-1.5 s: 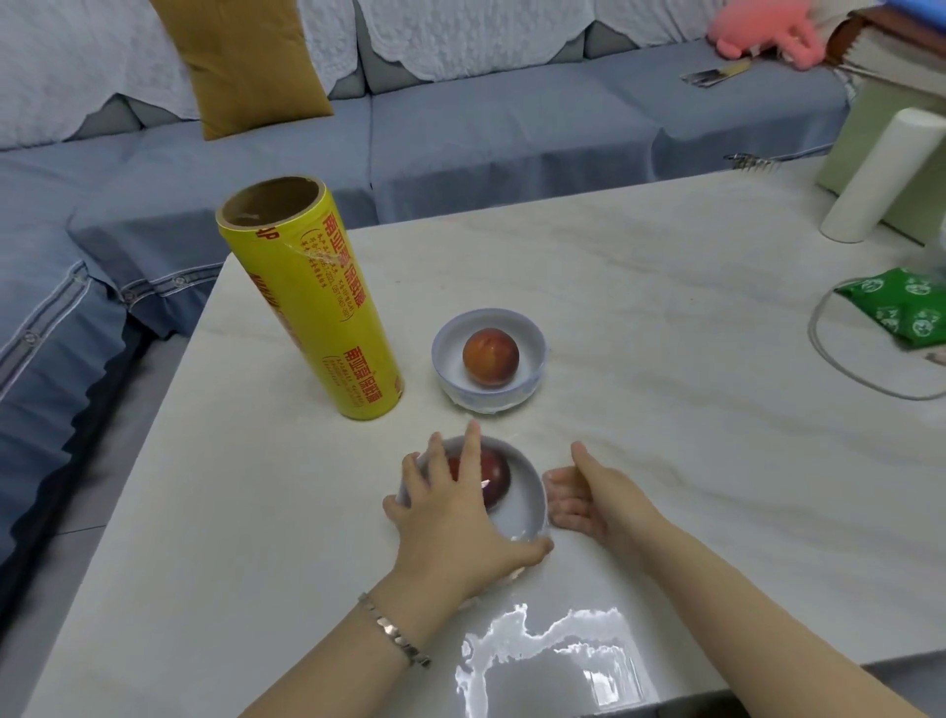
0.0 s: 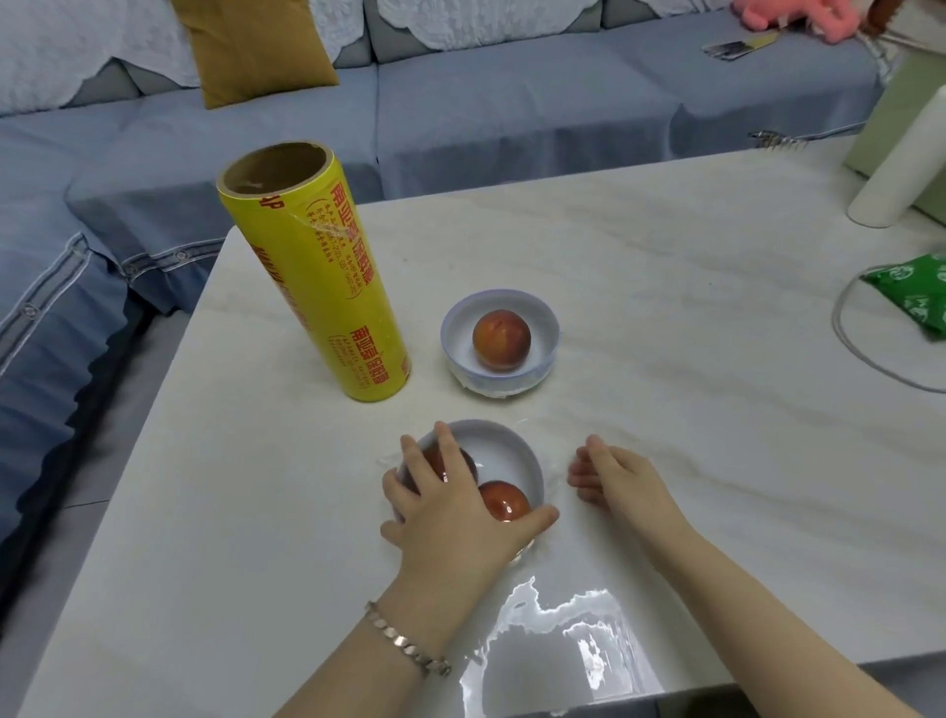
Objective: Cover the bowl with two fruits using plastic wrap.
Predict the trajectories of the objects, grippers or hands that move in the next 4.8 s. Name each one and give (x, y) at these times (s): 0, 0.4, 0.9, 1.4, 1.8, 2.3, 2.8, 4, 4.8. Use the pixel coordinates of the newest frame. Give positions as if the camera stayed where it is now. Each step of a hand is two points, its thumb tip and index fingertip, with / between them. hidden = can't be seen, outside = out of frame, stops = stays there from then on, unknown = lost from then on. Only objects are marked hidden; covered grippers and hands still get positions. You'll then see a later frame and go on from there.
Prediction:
blue-white bowl with two nectarines: (473, 493) (473, 501) (473, 500) (474, 503) (472, 508) (468, 556) (474, 571) (483, 565) (493, 565)
clear plastic wrap sheet: (482, 491) (483, 500) (482, 500) (485, 503) (482, 506) (477, 548) (483, 566) (500, 560) (501, 570)
left hand: (556, 509)/(437, 414) (519, 578)/(498, 401) (518, 568)/(502, 407) (510, 490)/(462, 390) (446, 414)/(426, 463) (464, 450)/(450, 471) (480, 499)/(460, 483) (460, 538)/(460, 479) (439, 507)/(447, 476)
right hand: (585, 431)/(568, 462) (536, 454)/(545, 500) (578, 422)/(570, 456) (580, 442)/(579, 474) (528, 482)/(531, 512) (528, 533)/(517, 489) (501, 455)/(515, 493) (589, 375)/(574, 403) (528, 574)/(498, 486)

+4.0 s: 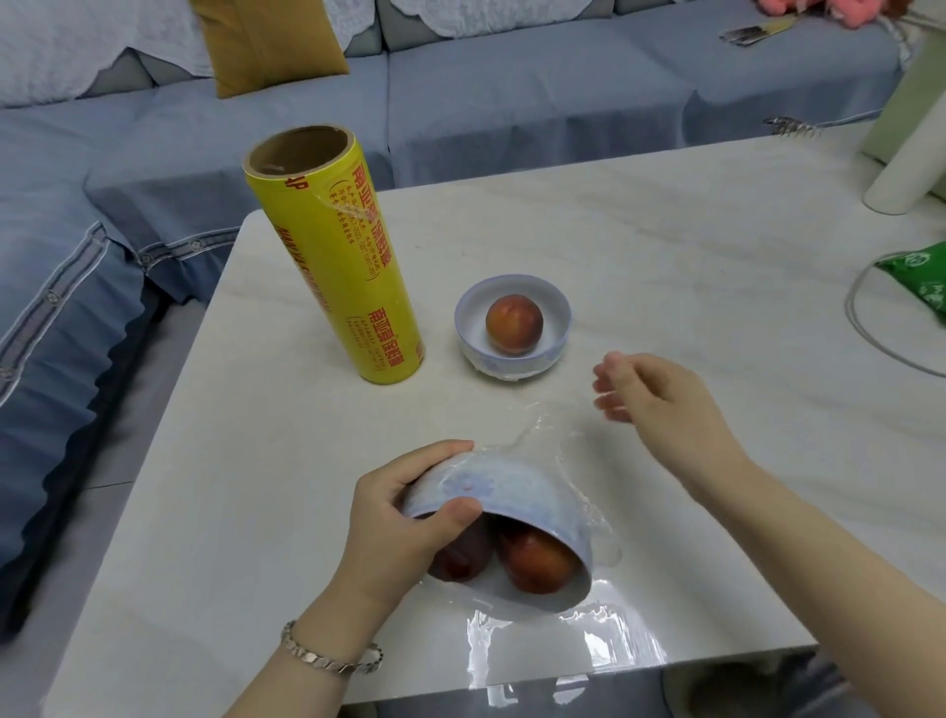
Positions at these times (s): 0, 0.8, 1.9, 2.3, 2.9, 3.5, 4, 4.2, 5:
blue-white bowl with two nectarines: (500, 530) (509, 531) (512, 551) (514, 553) (525, 566) (510, 539) (515, 546) (512, 546) (520, 560)
clear plastic wrap sheet: (516, 526) (517, 535) (516, 551) (521, 544) (529, 568) (514, 543) (518, 550) (517, 549) (523, 565)
left hand: (478, 504)/(477, 450) (458, 475)/(464, 448) (522, 498)/(500, 459) (527, 515)/(510, 466) (546, 574)/(526, 474) (516, 531)/(492, 460) (536, 556)/(508, 474) (533, 548)/(510, 460) (541, 574)/(520, 471)
right hand: (601, 354)/(587, 381) (543, 536)/(513, 459) (517, 466)/(533, 477) (549, 414)/(552, 434) (511, 463)/(544, 484) (539, 499)/(517, 498) (516, 451)/(529, 468) (506, 438)/(521, 463) (527, 477)/(530, 489)

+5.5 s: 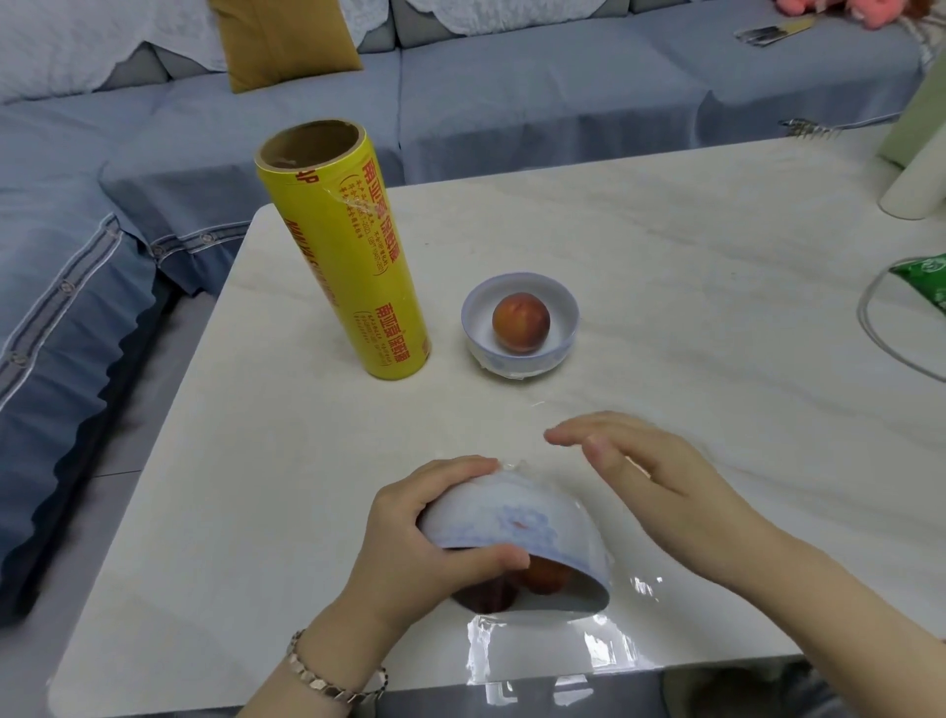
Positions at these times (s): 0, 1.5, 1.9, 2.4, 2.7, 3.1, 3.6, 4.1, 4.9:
blue-white bowl with two nectarines: (514, 543) (531, 523) (532, 527) (521, 545) (523, 550) (528, 556) (534, 555) (530, 550) (524, 520)
clear plastic wrap sheet: (517, 548) (533, 523) (533, 528) (525, 545) (529, 550) (532, 556) (536, 557) (531, 554) (526, 520)
left hand: (544, 569)/(518, 461) (518, 437)/(522, 445) (510, 454)/(519, 450) (509, 488)/(510, 462) (510, 492)/(510, 463) (519, 498)/(523, 479) (513, 497)/(508, 462) (514, 500)/(510, 459) (464, 432)/(484, 463)
right hand: (576, 422)/(535, 441) (533, 455)/(531, 435) (535, 471)/(541, 442) (562, 455)/(568, 478) (552, 455)/(585, 479) (528, 427)/(554, 458) (531, 440)/(548, 466) (533, 475)/(487, 451) (589, 493)/(552, 452)

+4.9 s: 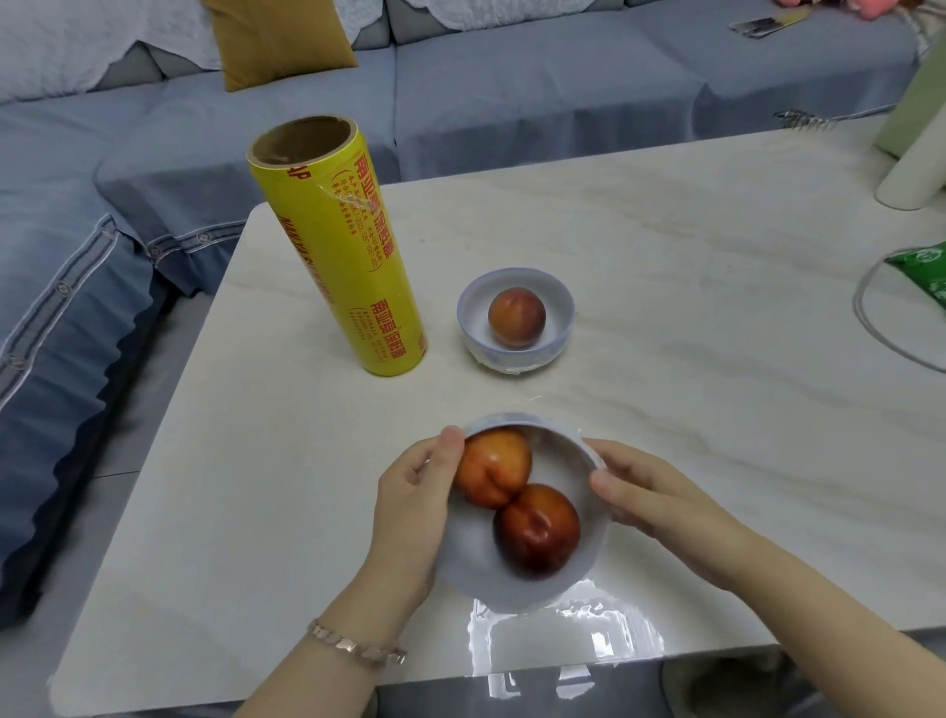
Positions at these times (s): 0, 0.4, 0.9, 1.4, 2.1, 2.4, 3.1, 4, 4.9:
blue-white bowl with two nectarines: (520, 512) (526, 532) (512, 525) (504, 540) (517, 541) (524, 539) (503, 523) (522, 537) (515, 555)
clear plastic wrap sheet: (522, 512) (528, 532) (515, 525) (513, 539) (520, 546) (528, 542) (505, 524) (523, 537) (523, 549)
left hand: (460, 426)/(480, 457) (503, 439)/(519, 448) (503, 447)/(492, 434) (499, 489)/(493, 451) (496, 511)/(492, 455) (507, 495)/(494, 445) (456, 452)/(460, 442) (517, 461)/(503, 443) (519, 500)/(512, 464)
right hand: (583, 484)/(547, 444) (574, 480)/(548, 443) (519, 423)/(531, 432) (524, 429)/(554, 457) (503, 432)/(522, 454) (557, 436)/(568, 440) (542, 443)/(494, 447) (521, 440)/(522, 447) (507, 438)/(548, 458)

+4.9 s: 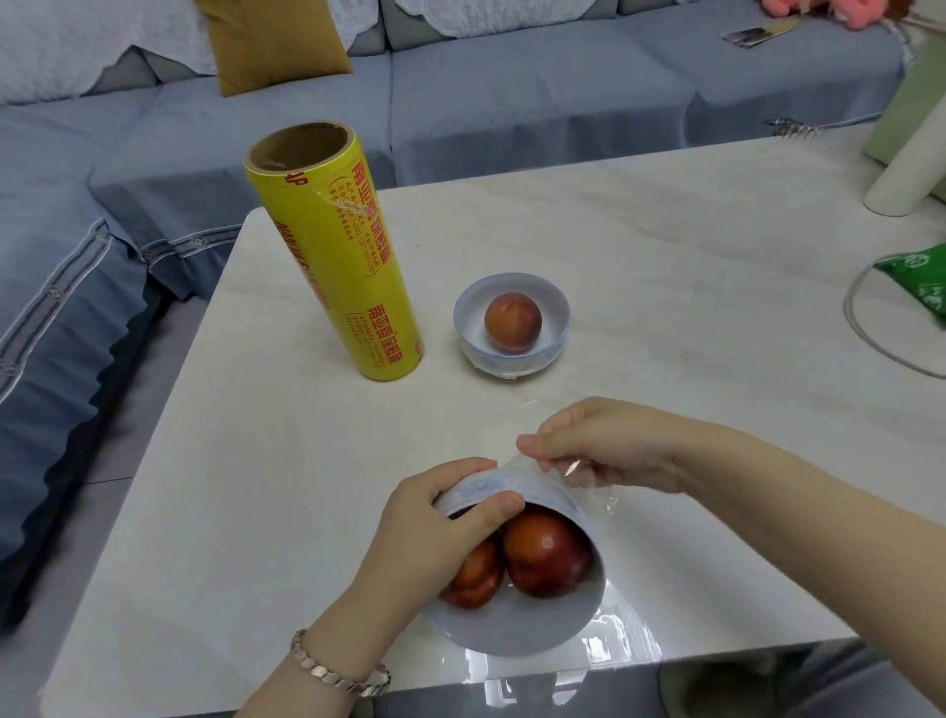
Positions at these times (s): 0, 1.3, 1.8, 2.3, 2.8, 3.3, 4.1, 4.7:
blue-white bowl with two nectarines: (513, 560) (510, 558) (522, 541) (522, 555) (517, 570) (508, 566) (537, 570) (530, 576)
clear plastic wrap sheet: (520, 554) (511, 561) (522, 541) (523, 555) (523, 562) (515, 563) (541, 568) (534, 582)
left hand: (516, 504)/(509, 468) (485, 491)/(476, 448) (478, 447)/(493, 458) (508, 496)/(505, 463) (512, 530)/(506, 482) (509, 526)/(502, 480) (536, 582)/(534, 505) (514, 560)/(516, 459)
right hand: (504, 442)/(545, 463) (504, 486)/(479, 469) (552, 482)/(543, 463) (514, 467)/(522, 467) (526, 438)/(541, 450) (520, 462)/(549, 505) (533, 433)/(545, 458) (537, 535)/(530, 532)

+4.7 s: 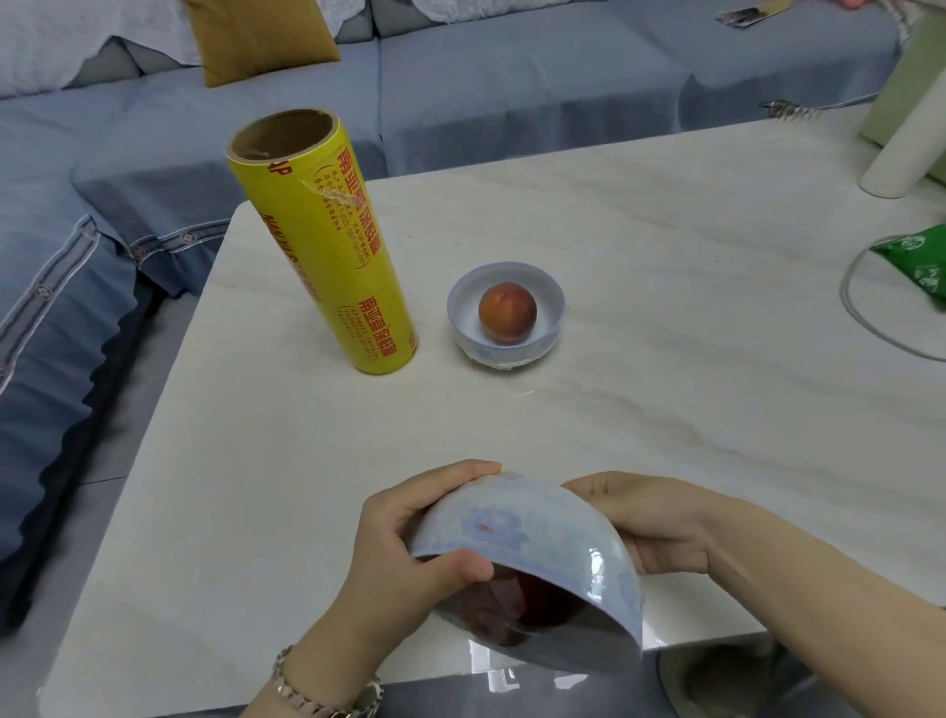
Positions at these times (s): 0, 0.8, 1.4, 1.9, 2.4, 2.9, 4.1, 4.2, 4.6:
blue-white bowl with two nectarines: (526, 569) (507, 535) (517, 541) (527, 501) (524, 495) (489, 495) (506, 538) stops
clear plastic wrap sheet: (531, 574) (509, 541) (517, 546) (527, 504) (526, 500) (494, 499) (510, 543) stops
left hand: (508, 554)/(511, 450) (466, 502)/(474, 450) (489, 468)/(508, 434) (516, 427)/(521, 419) (497, 454)/(496, 417) (471, 495)/(459, 430) (494, 527)/(490, 464) (491, 525)/(490, 462) (490, 516)/(486, 459)
right hand: (533, 526)/(526, 524) (548, 551)/(508, 466) (561, 502)/(524, 457) (540, 437)/(514, 432) (541, 458)/(519, 400) (531, 463)/(536, 466) (505, 458)/(538, 478) (507, 441)/(534, 466) (497, 432)/(526, 456)

